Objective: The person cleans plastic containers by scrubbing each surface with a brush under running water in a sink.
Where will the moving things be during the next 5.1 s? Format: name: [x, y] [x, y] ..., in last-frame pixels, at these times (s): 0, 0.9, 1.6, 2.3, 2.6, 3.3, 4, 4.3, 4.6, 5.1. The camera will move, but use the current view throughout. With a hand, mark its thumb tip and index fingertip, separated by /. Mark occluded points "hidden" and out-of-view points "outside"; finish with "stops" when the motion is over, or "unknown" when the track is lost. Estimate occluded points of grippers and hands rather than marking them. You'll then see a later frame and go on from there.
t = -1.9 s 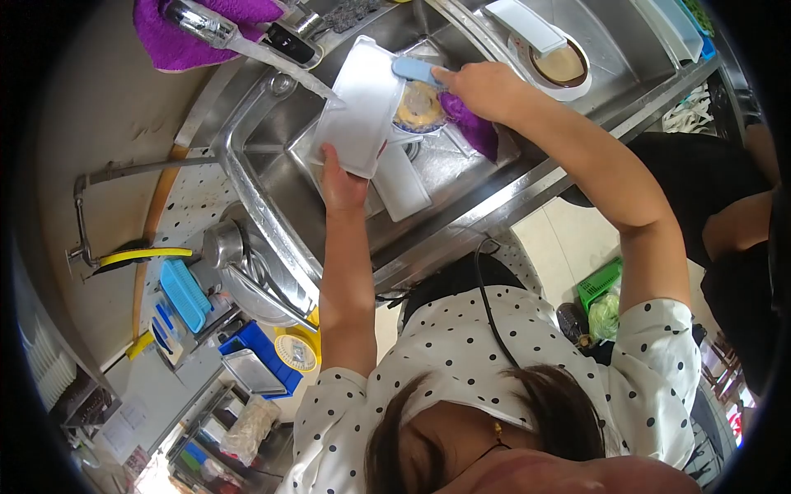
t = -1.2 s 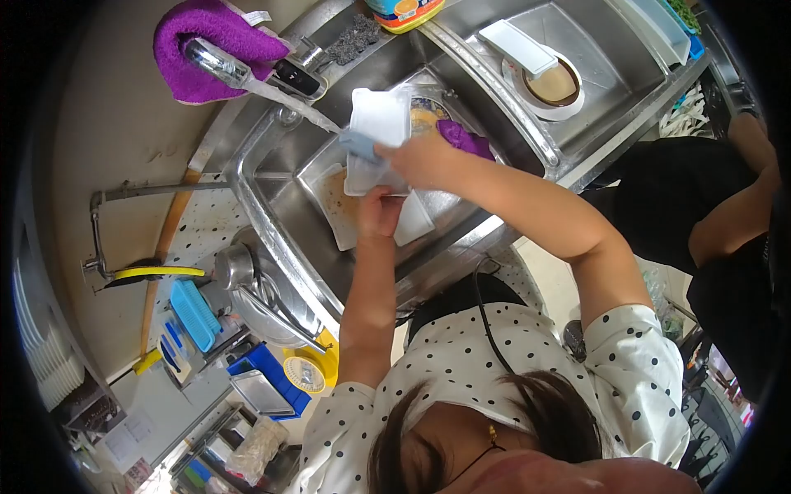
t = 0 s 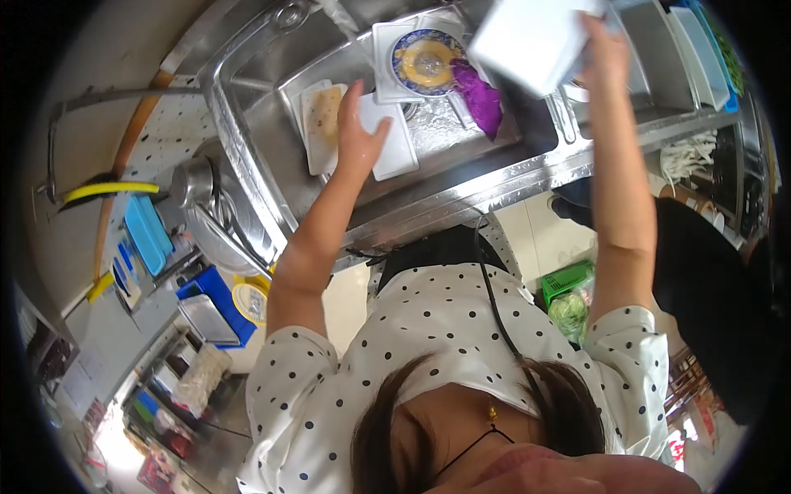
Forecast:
light blue scrub brush: [581, 64] [621, 88] [396, 58] [407, 75] [395, 81] [425, 30] [382, 68] [378, 68] [392, 51] [409, 58]
white rectangular plastic container: [531, 37] [586, 93] stops
white rectangular plastic container: [389, 140] [348, 135] [387, 49] [424, 58] [424, 51] [389, 59] [404, 57] [414, 35] [421, 36] [393, 37]
left hand: [388, 117]/[365, 86] [332, 151]/[325, 146] [336, 58]/[339, 56] [343, 60]/[358, 55] [350, 51]/[364, 49] [332, 78]/[350, 69] [327, 72]/[353, 65] [328, 50]/[360, 42] [340, 47]/[370, 39] [376, 80]/[369, 56]
right hand: [579, 17]/[582, 19] [608, 75]/[611, 81] [429, 89]/[409, 62] [427, 93]/[425, 92] [411, 108]/[414, 84] [451, 73]/[438, 36] [412, 100]/[391, 70] [406, 95]/[387, 67] [420, 78]/[406, 50] [441, 92]/[424, 63]

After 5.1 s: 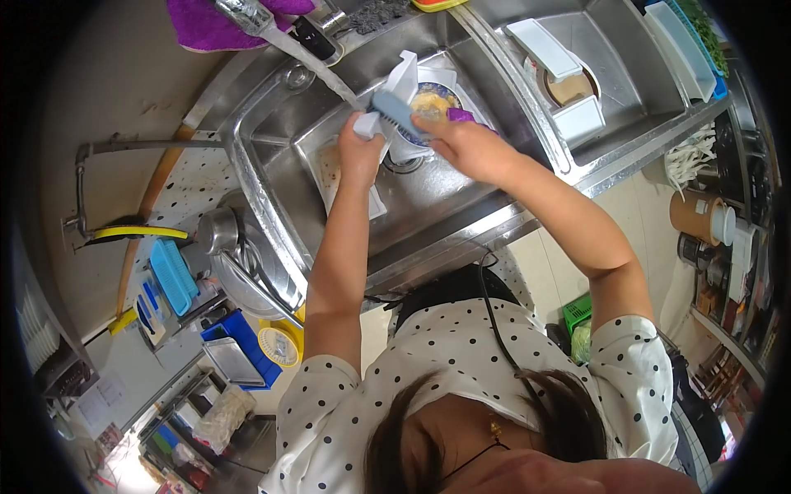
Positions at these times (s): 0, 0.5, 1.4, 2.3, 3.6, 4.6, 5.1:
light blue scrub brush: [405, 117] [422, 91] [419, 103] [371, 106] [387, 121] [406, 55] [379, 128]
white rectangular plastic container: [389, 99] [387, 107] [387, 135] [415, 148] [390, 133] [400, 93] [391, 101]
left hand: [381, 136]/[373, 115] [375, 141]/[361, 116] [355, 138]/[344, 110] [392, 135]/[387, 92] [385, 139]/[378, 111] [375, 126]/[373, 104] [368, 133]/[359, 117]
right hand: [436, 146]/[419, 120] [444, 123]/[429, 96] [409, 124]/[399, 86] [409, 137]/[383, 110] [423, 153]/[403, 131] [413, 100]/[404, 67] [414, 155]/[397, 131]

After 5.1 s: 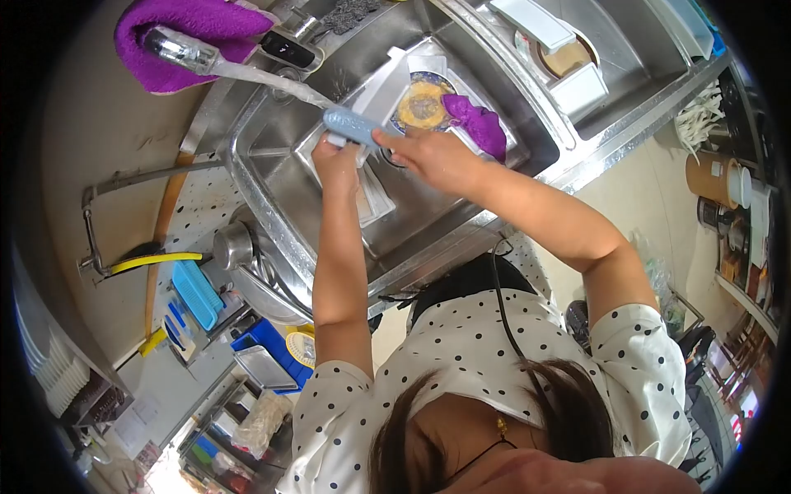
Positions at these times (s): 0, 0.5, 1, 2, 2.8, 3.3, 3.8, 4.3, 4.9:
light blue scrub brush: [365, 130] [437, 58] [382, 149] [360, 179] [387, 108] [392, 123] [407, 86] [396, 94] [402, 93]
white rectangular plastic container: [377, 99] [384, 127] [377, 133] [419, 123] [359, 103] [356, 101] [378, 137] [378, 143] [369, 135]
left hand: [358, 134]/[348, 120] [352, 161]/[343, 143] [353, 168]/[341, 149] [380, 155]/[388, 145] [321, 132]/[348, 109] [335, 136]/[343, 121] [382, 185]/[368, 138] [385, 189]/[370, 144] [369, 181]/[357, 137]
right hand: [406, 152]/[384, 130] [448, 82]/[444, 62] [417, 174]/[394, 156] [410, 191]/[377, 165] [415, 126]/[402, 109] [398, 126]/[392, 104] [445, 104]/[413, 80] [436, 116]/[409, 92] [437, 118]/[410, 92]

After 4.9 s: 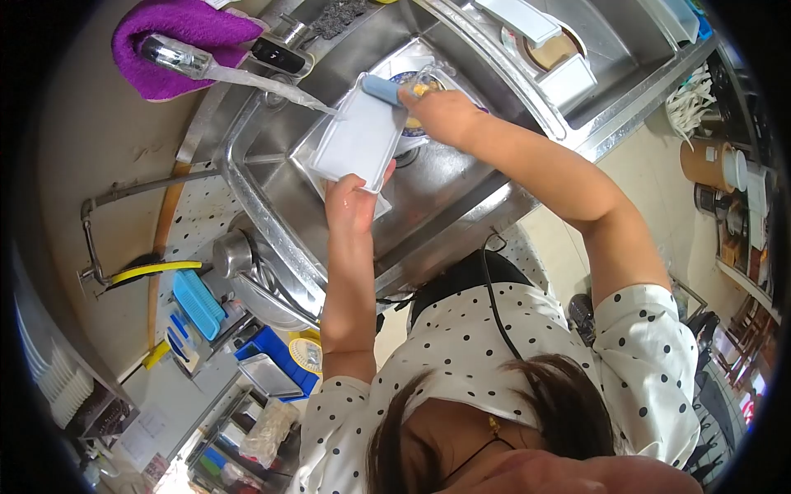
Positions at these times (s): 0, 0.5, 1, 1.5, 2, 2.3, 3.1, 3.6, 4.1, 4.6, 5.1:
light blue scrub brush: [392, 93] [380, 107] [386, 100] [376, 125] [399, 128] outside outside outside outside outside [380, 66]
white rectangular plastic container: [361, 135] [369, 141] [368, 141] [367, 162] [355, 159] [379, 117] [392, 40] outside outside outside [378, 148]
left hand: [363, 180]/[349, 138] [378, 184]/[357, 141] [376, 182]/[360, 139] [377, 199]/[356, 159] [367, 205]/[349, 163] [379, 186]/[369, 135] [420, 101]/[385, 58] [412, 18]/outside outside [394, 34]/[369, 5] [407, 202]/[368, 154]
right hand: [427, 116]/[399, 92] [398, 125]/[385, 112] [418, 126]/[395, 102] [392, 145]/[382, 125] [433, 140]/[412, 123] outside outside outside outside outside [428, 62]/[395, 60]

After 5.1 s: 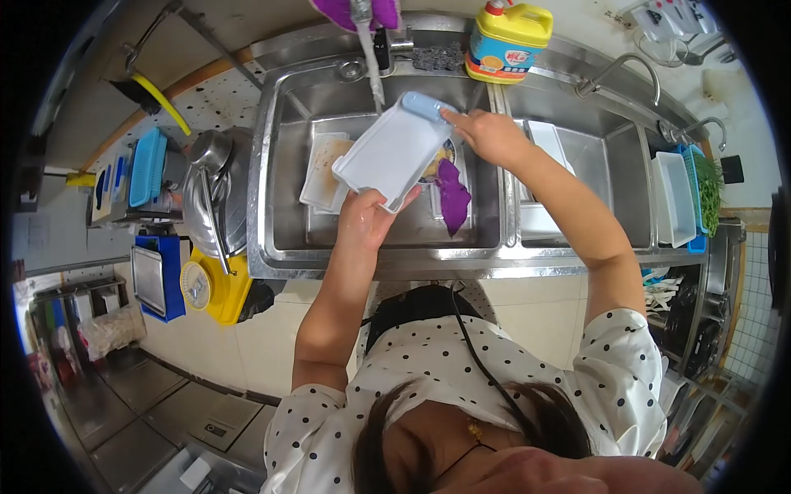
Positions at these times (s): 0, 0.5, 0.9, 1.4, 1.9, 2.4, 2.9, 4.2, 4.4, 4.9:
light blue scrub brush: [434, 110] [424, 146] [413, 151] [404, 151] [412, 146] [405, 159] [392, 158] [430, 139] [406, 165] [397, 165]
white rectangular plastic container: [393, 152] [377, 170] [377, 171] [376, 174] [381, 174] [384, 172] [391, 153] [379, 135] [367, 144] [357, 147]
left hand: [384, 195]/[382, 152] [376, 209]/[368, 171] [378, 211]/[373, 171] [376, 212]/[372, 175] [377, 216]/[376, 181] [383, 213]/[380, 178] [384, 193]/[385, 160] [359, 144]/[367, 141] [352, 151]/[357, 149] [345, 162]/[346, 155]
right hand: [462, 130]/[445, 114] [441, 154]/[426, 141] [414, 152]/[403, 149] [410, 158]/[402, 151] [415, 159]/[411, 157] [424, 163]/[415, 157] [407, 170]/[395, 156] [439, 159]/[432, 146] [424, 182]/[415, 165] [413, 186]/[404, 170]

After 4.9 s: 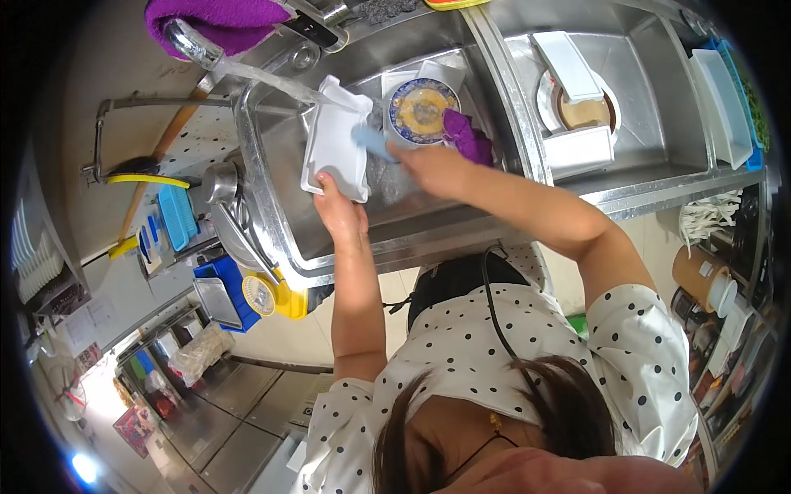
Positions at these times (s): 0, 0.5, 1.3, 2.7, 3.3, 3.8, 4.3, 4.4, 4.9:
light blue scrub brush: [383, 147] [392, 107] [393, 100] [649, 132] [643, 118] [362, 154] [398, 87] [371, 120] [386, 86]
white rectangular plastic container: [337, 140] [353, 146] [370, 142] [616, 86] [606, 133] stops
white rectangular plastic container: hidden hidden hidden [395, 102] [394, 118] [345, 139] [367, 136] [370, 131] [365, 138]
left hand: [319, 172]/[323, 160] [356, 197]/[343, 159] [371, 196]/[356, 152] [436, 148]/[411, 118] [393, 137]/[392, 138] [331, 164]/[332, 142] [348, 175]/[348, 141] [353, 171]/[351, 139] [352, 178]/[344, 144]
right hand: [408, 165]/[393, 148] [424, 128]/[401, 103] [412, 117]/[402, 101] [639, 88]/[639, 79] [631, 114]/[642, 113] [387, 174]/[372, 152] [411, 115]/[400, 97] [392, 136]/[375, 117] [407, 112]/[398, 91]

